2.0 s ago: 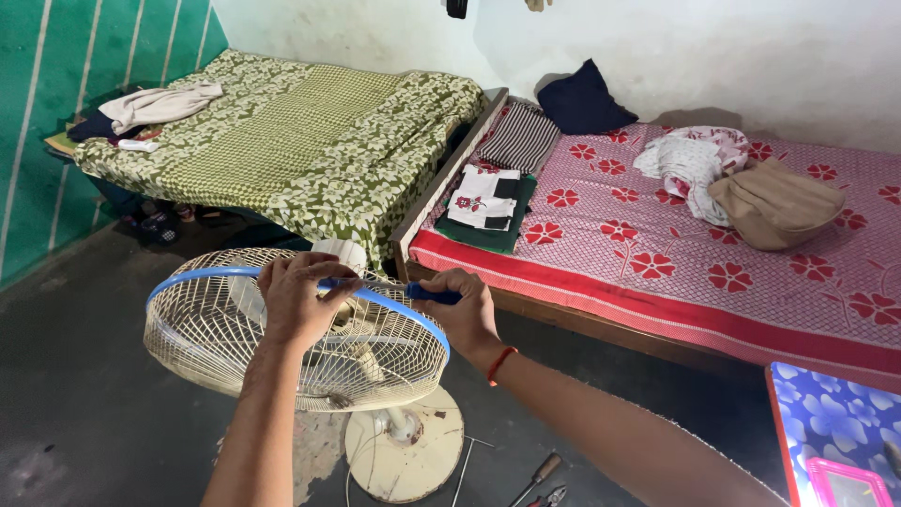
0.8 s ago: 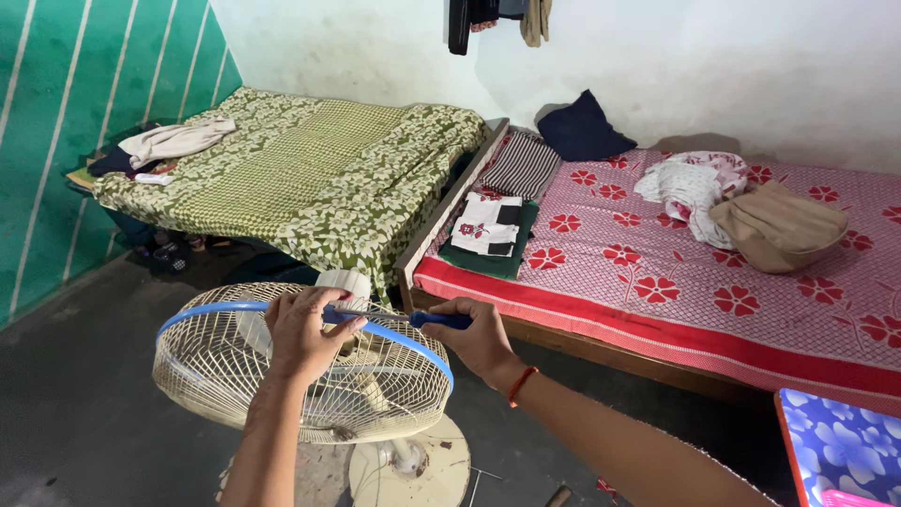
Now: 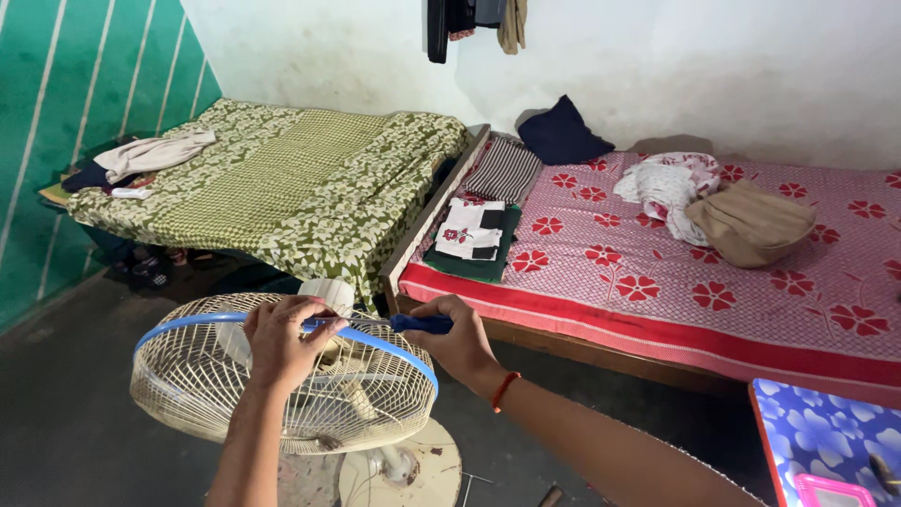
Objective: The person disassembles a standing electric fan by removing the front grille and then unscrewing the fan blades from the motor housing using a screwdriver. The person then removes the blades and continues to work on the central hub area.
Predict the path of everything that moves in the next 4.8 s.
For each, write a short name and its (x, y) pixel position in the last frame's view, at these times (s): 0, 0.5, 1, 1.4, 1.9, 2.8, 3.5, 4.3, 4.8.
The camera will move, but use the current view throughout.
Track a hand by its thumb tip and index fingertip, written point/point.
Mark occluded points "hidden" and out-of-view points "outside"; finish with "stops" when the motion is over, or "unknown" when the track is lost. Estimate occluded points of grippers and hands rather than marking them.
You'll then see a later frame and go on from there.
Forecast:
right hand: (406, 338)/(419, 318) (425, 326)/(425, 346) (421, 331)/(422, 320) (419, 338)/(432, 321) (425, 320)/(429, 341) (414, 337)/(428, 317) (427, 320)/(424, 336) (422, 334)/(426, 317) (430, 314)/(430, 339)

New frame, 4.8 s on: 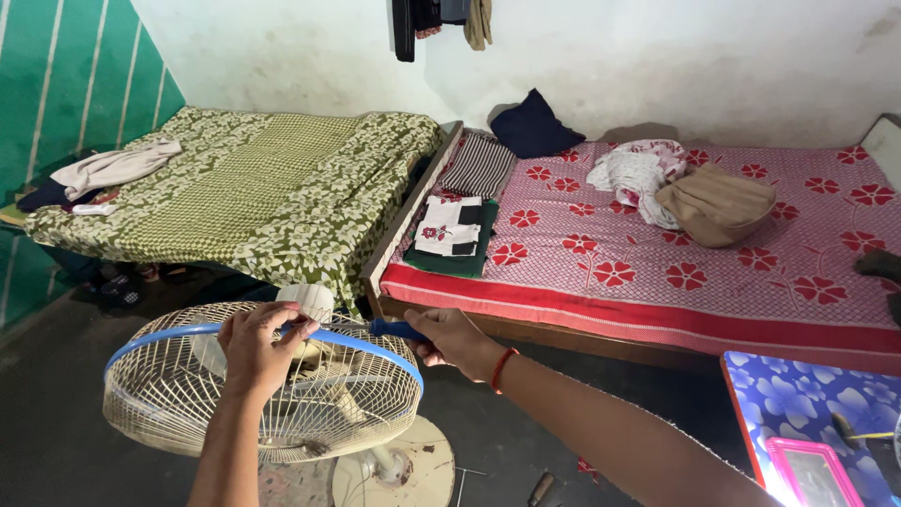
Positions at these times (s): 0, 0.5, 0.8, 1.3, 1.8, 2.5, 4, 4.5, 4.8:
left hand: (316, 328)/(299, 320) (308, 328)/(291, 311) (296, 332)/(277, 322) (296, 331)/(282, 319) (298, 330)/(287, 322) (308, 333)/(293, 323) (321, 331)/(306, 318) (324, 333)/(311, 327) (322, 334)/(308, 326)
right hand: (409, 312)/(410, 337) (401, 318)/(403, 344) (396, 322)/(403, 345) (395, 328)/(397, 324) (388, 353)/(393, 333) (398, 326)/(402, 354) (399, 346)/(408, 330) (401, 325)/(403, 350) (400, 332)/(404, 346)

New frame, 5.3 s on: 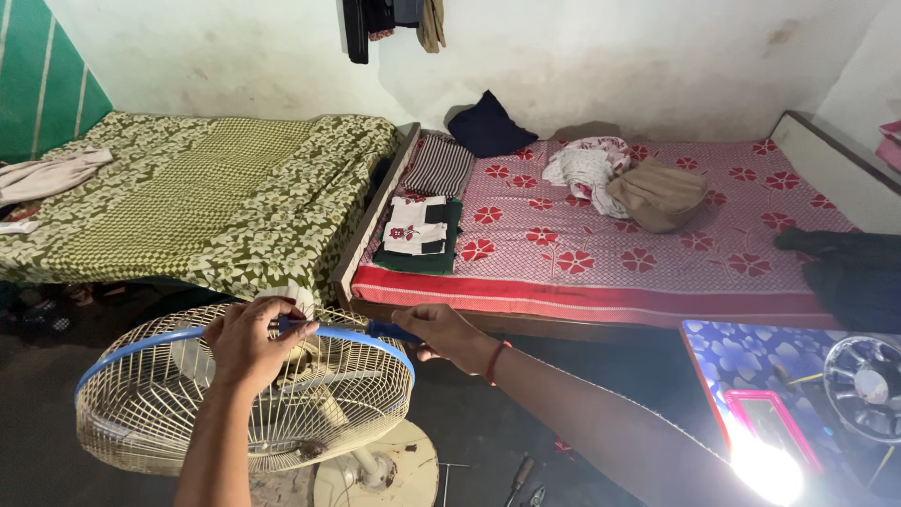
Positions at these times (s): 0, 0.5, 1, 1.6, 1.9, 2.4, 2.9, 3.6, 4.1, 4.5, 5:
left hand: (319, 330)/(295, 320) (308, 335)/(295, 321) stops
right hand: (395, 319)/(397, 334) (392, 336)/(396, 317) (394, 316)/(400, 342) (387, 319)/(390, 312) (400, 309)/(403, 336) (398, 319)/(395, 312) (402, 314)/(399, 317) (402, 309)/(400, 327) (407, 308)/(399, 319) (401, 322)/(394, 316) (402, 308)/(402, 331)

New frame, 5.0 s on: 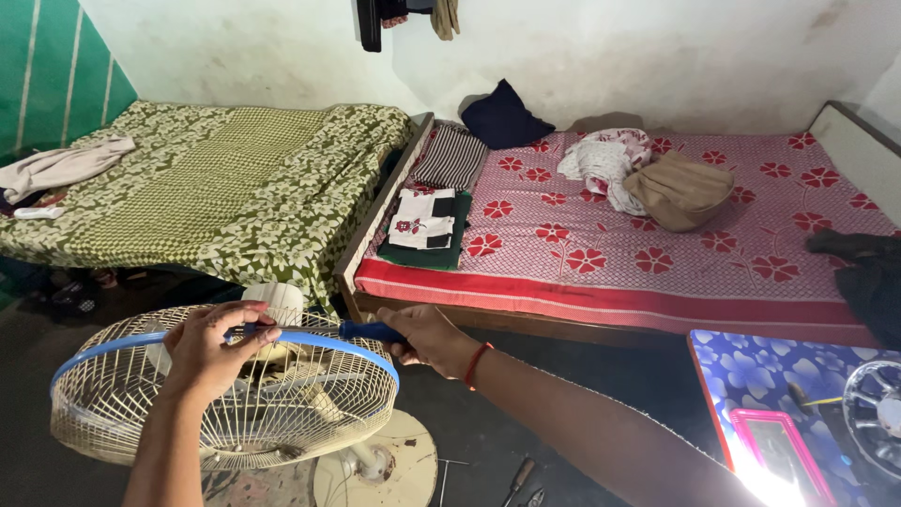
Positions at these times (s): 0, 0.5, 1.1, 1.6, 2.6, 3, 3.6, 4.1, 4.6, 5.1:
right hand: (382, 311)/(383, 335) (384, 311)/(381, 322) (380, 313)/(379, 321) (382, 323)/(381, 320) (381, 313)/(382, 330) (374, 332)/(374, 313) (385, 294)/(386, 301) (396, 289)/(388, 303) (390, 297)/(393, 285) (386, 303)/(382, 313)

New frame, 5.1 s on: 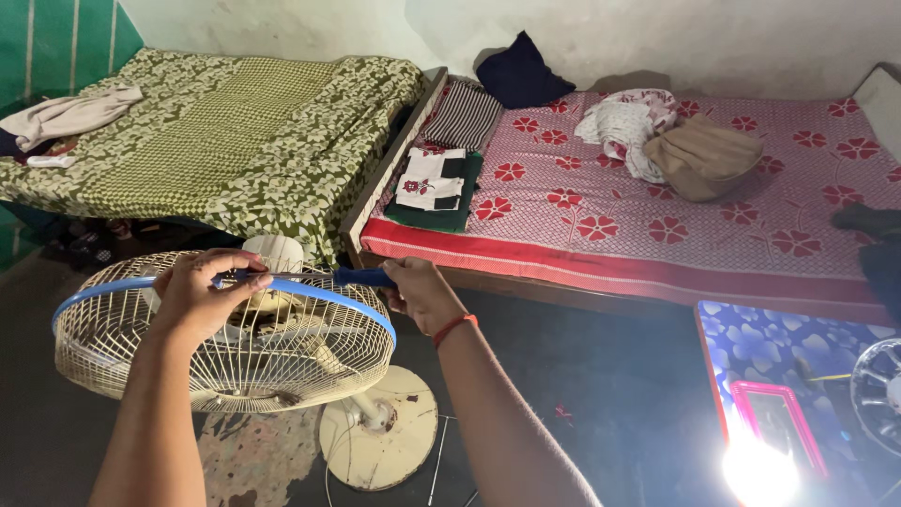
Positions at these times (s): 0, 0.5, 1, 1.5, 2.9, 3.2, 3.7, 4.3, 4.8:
left hand: (272, 281)/(260, 271) (268, 281)/(257, 273) (250, 290)/(244, 266) (232, 290)/(236, 271) stops
right hand: (386, 261)/(381, 271) (391, 257)/(382, 254) (387, 273)/(376, 268) (383, 264)/(373, 274) (359, 280)/(358, 267) (356, 263)/(369, 291) (351, 273)/(360, 292) (346, 284)/(350, 283) (346, 298)/(347, 275)

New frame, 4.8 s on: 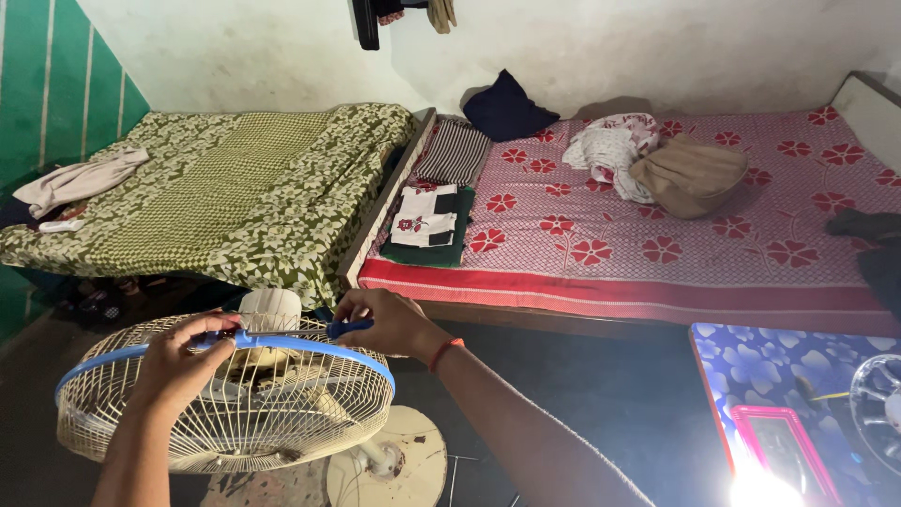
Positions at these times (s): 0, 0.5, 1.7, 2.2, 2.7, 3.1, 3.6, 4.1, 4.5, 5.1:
blue-handled screwdriver: (332, 330) (359, 312) (478, 333) (291, 322) (293, 309) (297, 305) (296, 310) (299, 314) stops
left hand: (230, 347)/(232, 328) (235, 340)/(240, 320) (260, 332)/(241, 323) (280, 337)/(270, 319) (243, 343)/(230, 310) (246, 323)/(241, 333) (241, 321)/(245, 315) (240, 332)/(250, 323) (238, 337)/(245, 326) (232, 347)/(235, 331)
right hand: (340, 345)/(341, 322) (368, 332)/(368, 302) (475, 340)/(481, 351) (275, 370)/(293, 324) (273, 338)/(295, 314) (286, 331)/(302, 314) (295, 331)/(307, 309) (301, 334)/(313, 318) (304, 341)/(315, 325) (296, 355)/(308, 322)

